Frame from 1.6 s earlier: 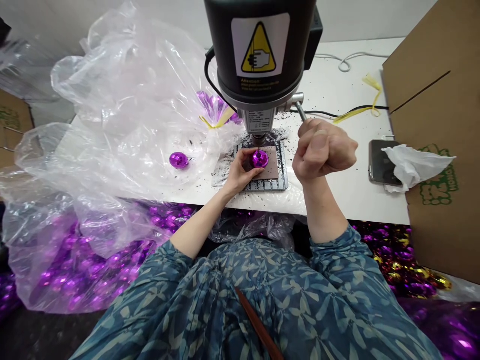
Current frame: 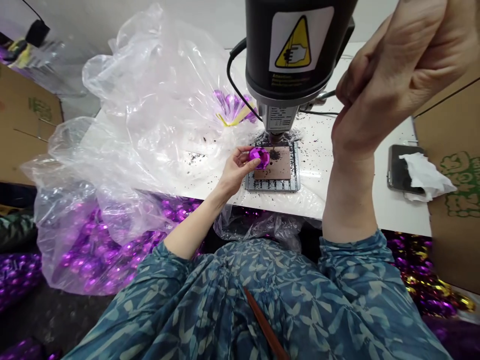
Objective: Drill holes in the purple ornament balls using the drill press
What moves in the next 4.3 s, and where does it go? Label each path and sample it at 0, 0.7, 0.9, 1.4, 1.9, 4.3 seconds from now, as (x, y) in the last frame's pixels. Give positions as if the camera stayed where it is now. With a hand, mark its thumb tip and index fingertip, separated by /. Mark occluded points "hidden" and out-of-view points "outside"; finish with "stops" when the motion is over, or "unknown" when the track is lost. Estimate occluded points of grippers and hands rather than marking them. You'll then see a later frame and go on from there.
drill press feed lever: (329, 95) (333, 94) (333, 94) (329, 103) (326, 110) (332, 87)
purple ornament ball: (259, 159) (273, 156) (274, 158) (275, 158) (275, 157) hidden
left hand: (259, 161)/(255, 149) (275, 167)/(268, 148) (278, 165)/(270, 150) (279, 166)/(270, 151) (277, 167)/(269, 151) (226, 135)/(219, 131)
right hand: outside/(354, 56) outside/(358, 62) outside/(359, 62) (389, 78)/(338, 113) (349, 126)/(350, 149) outside/(367, 85)

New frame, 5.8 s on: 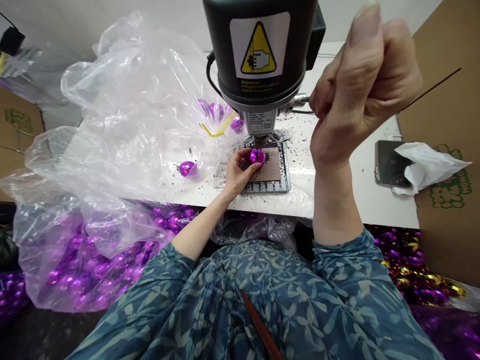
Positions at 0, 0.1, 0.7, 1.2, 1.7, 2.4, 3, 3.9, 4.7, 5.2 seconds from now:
drill press feed lever: (306, 99) (307, 100) (303, 105) (303, 111) (302, 104) (306, 89) (302, 95) (306, 98) (305, 100) (303, 108)
purple ornament ball: (187, 169) (187, 169) (187, 169) (187, 169) (187, 169) (172, 170) (219, 167) (257, 157) (263, 159) (262, 158)
left hand: (261, 163)/(251, 150) (263, 166)/(252, 149) (268, 171)/(258, 152) (267, 171)/(258, 151) (268, 169)/(258, 152) (195, 171)/(189, 161) (218, 161)/(224, 145) (261, 166)/(252, 148) (267, 171)/(258, 153) (267, 171)/(258, 152)
right hand: (368, 21)/(318, 80) (366, 24)/(318, 77) (347, 83)/(334, 130) (324, 123)/(327, 150) (339, 74)/(331, 128) outside/(349, 63) outside/(323, 25) (360, 1)/(342, 63) (360, 18)/(323, 80) (337, 103)/(333, 137)

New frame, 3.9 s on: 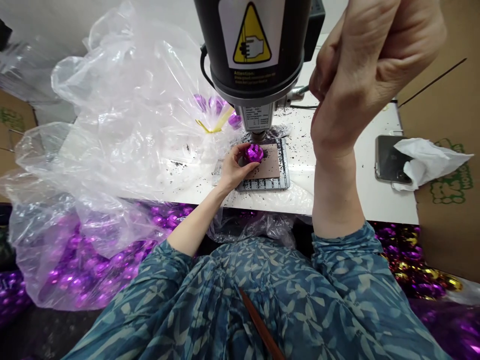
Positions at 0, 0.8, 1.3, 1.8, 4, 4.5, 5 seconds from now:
drill press feed lever: (305, 90) (303, 92) (301, 101) (301, 110) (301, 82) (297, 88) (303, 92)
purple ornament ball: hidden hidden hidden hidden (208, 125) (228, 164) (250, 153)
left hand: (259, 163)/(251, 144) (266, 168)/(256, 149) (266, 169)/(256, 149) (266, 168)/(256, 149) (214, 119)/(211, 126) (225, 160)/(230, 152) (251, 151)/(248, 143)
right hand: outside/(342, 51) outside/(322, 70) (337, 94)/(333, 132) (316, 128)/(320, 153) outside/(333, 75) unknown

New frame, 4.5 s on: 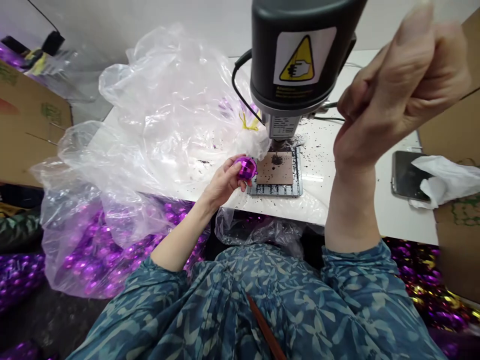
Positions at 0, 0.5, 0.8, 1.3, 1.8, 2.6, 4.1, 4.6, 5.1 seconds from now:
drill press feed lever: (331, 105) (338, 109) (339, 110) (340, 109) (339, 110) (326, 121) (336, 94) (337, 92) (333, 100)
purple ornament ball: (246, 168) (266, 160) (265, 160) (270, 160) (275, 165) (275, 164) hidden hidden hidden
left hand: (245, 164)/(248, 157) (267, 157)/(264, 150) (265, 156)/(264, 150) (274, 164)/(268, 152) (278, 174)/(273, 156) (278, 174)/(272, 156) unknown
right hand: (427, 14)/(364, 92) (417, 25)/(368, 96) (413, 32)/(366, 99) (417, 32)/(366, 98) (408, 50)/(354, 95) (339, 143)/(340, 165) (413, 23)/(377, 114) (410, 31)/(376, 116) (408, 38)/(380, 120)

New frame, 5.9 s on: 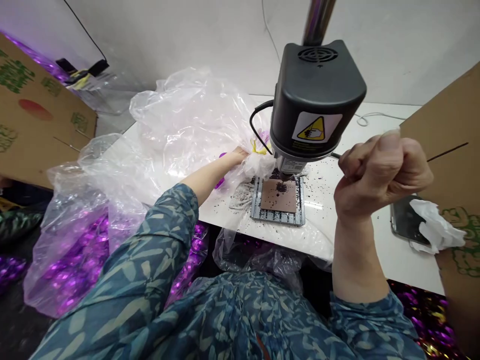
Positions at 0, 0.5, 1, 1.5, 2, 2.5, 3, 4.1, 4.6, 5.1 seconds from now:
drill press feed lever: (335, 156) (340, 153) (335, 158) (331, 162) (337, 167) (338, 166) (337, 166) (329, 168) (335, 167) (333, 161)
purple ornament ball: hidden hidden hidden (233, 182) (269, 188) (277, 190) (278, 192) (278, 192) (270, 237) hidden
purple ornament ball: (219, 183) (219, 183) (219, 183) (219, 183) (219, 183) (219, 183) (219, 183) (219, 183) (219, 183) (184, 195)
right hand: (388, 138)/(366, 177) (380, 144)/(374, 182) (388, 140)/(368, 183) (389, 144)/(365, 176) (397, 156)/(363, 174) (384, 153)/(362, 178) (382, 148)/(353, 172) (338, 188)/(341, 205) (411, 137)/(356, 152) unknown

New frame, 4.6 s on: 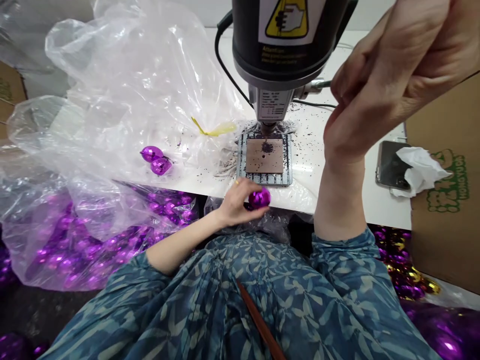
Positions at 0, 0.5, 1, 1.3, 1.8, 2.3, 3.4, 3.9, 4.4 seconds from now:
purple ornament ball: (161, 165) (160, 163) (232, 175) (257, 151) (262, 151) (267, 151) (258, 198) hidden hidden
purple ornament ball: (151, 154) (151, 154) (151, 154) (151, 154) (151, 154) (151, 154) (151, 154) (157, 154) (251, 162)
left hand: (267, 206)/(264, 190) (169, 161)/(162, 156) (234, 186)/(228, 159) (260, 160)/(254, 142) (265, 162)/(262, 142) (272, 162)/(263, 142) (266, 208)/(264, 189) (161, 158)/(160, 146) (246, 163)/(246, 151)

